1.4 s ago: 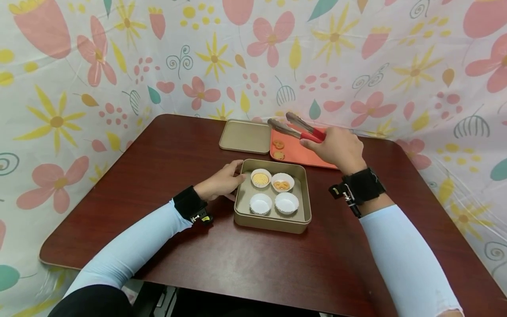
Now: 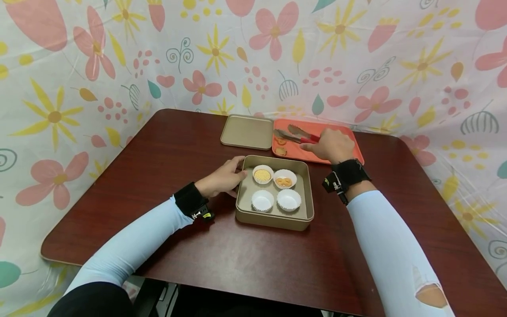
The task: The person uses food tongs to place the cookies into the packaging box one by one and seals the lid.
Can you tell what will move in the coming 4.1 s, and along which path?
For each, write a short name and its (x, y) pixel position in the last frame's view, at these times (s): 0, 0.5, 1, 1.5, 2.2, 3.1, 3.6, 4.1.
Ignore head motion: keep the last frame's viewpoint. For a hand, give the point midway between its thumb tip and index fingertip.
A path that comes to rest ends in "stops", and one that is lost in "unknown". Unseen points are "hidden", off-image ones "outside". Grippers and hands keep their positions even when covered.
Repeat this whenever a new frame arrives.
red-handled metal tongs: (308, 138) (308, 142) (307, 144) (305, 143) (307, 145) (326, 139) (331, 144) (331, 155)
reddish-brown nut cookie: (281, 141) (281, 141) (281, 141) (281, 141) (285, 141) (298, 129) (297, 131) (293, 141)
right hand: (319, 149) (320, 152) (319, 154) (317, 152) (321, 154) (342, 150) (348, 157) (349, 168)

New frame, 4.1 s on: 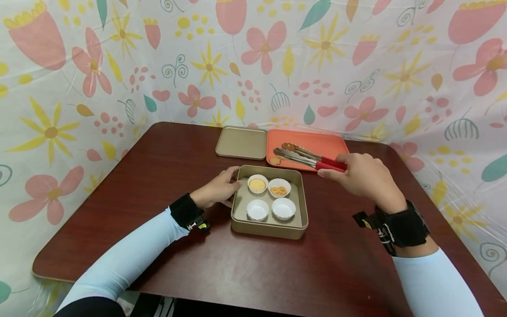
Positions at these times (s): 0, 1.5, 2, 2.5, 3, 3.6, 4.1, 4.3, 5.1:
red-handled metal tongs: (320, 162) (327, 198) (325, 206) (325, 209) (323, 210) (322, 209) (320, 205) (318, 199) (315, 165)
reddish-brown nut cookie: (283, 150) (285, 183) (283, 194) (282, 200) (281, 203) (280, 212) stops
right hand: (338, 175) (341, 209) (338, 216) (338, 219) (338, 219) (337, 219) (334, 213) (334, 210) (333, 180)

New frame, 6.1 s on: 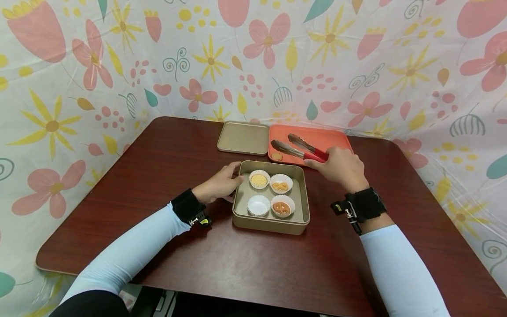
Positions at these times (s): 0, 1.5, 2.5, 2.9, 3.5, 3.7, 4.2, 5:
golden-brown round cookie: (277, 156) (277, 156) (277, 156) (277, 156) (285, 152) (284, 152) (285, 152) (286, 143)

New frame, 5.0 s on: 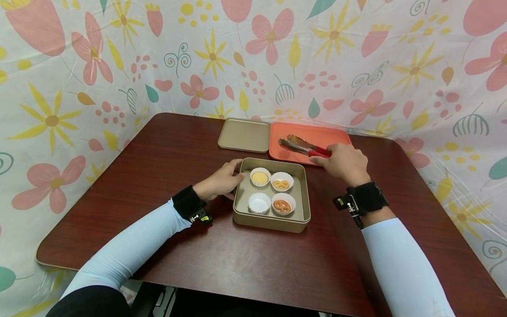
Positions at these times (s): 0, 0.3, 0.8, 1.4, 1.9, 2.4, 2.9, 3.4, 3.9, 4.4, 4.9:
red-handled metal tongs: (314, 151) (314, 148) (315, 153) (310, 165) (306, 181) (302, 196) (299, 204) (300, 206) (301, 205) (300, 190) (307, 160)
golden-brown round cookie: (288, 141) (287, 138) (283, 139) (273, 149) (266, 166) (261, 183) (258, 193) (259, 197) (258, 206) stops
right hand: (327, 159) (328, 159) (329, 163) (326, 179) (319, 191) (315, 204) (313, 212) (314, 212) (315, 212) (316, 197) (324, 174)

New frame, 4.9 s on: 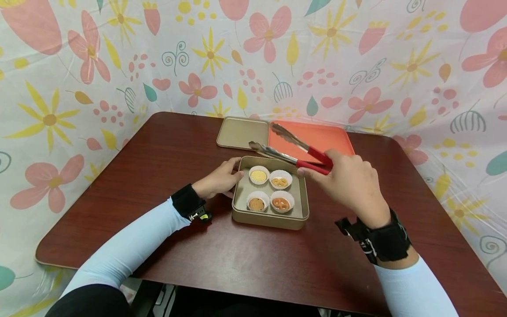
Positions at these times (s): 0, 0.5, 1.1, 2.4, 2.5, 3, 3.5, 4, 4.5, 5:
red-handled metal tongs: (305, 158) (316, 138) (329, 131) (359, 139) (361, 139) (372, 146) (376, 155) (376, 161) stops
right hand: (321, 171) (331, 150) (340, 145) (365, 149) (368, 149) (382, 150) (387, 159) (383, 167) (385, 168) (384, 175)

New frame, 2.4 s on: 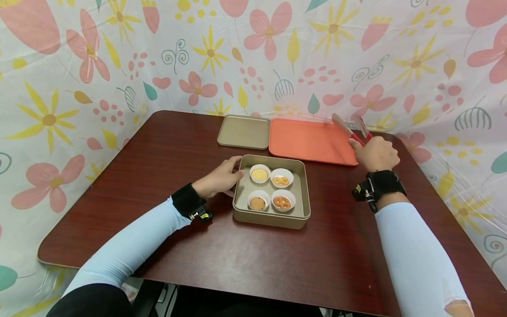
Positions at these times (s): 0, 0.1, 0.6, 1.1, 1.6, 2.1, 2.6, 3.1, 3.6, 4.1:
red-handled metal tongs: (361, 137) (363, 137) (375, 144) (379, 153) (378, 159) (378, 160) stops
left hand: (251, 163) (251, 163) (251, 163) (252, 163) (252, 163) (252, 163) (252, 163) (251, 163) (236, 143) (230, 136)
right hand: (368, 147) (370, 147) (385, 148) (389, 158) (386, 165) (388, 166) (387, 173) (385, 174) (384, 175) (388, 160)

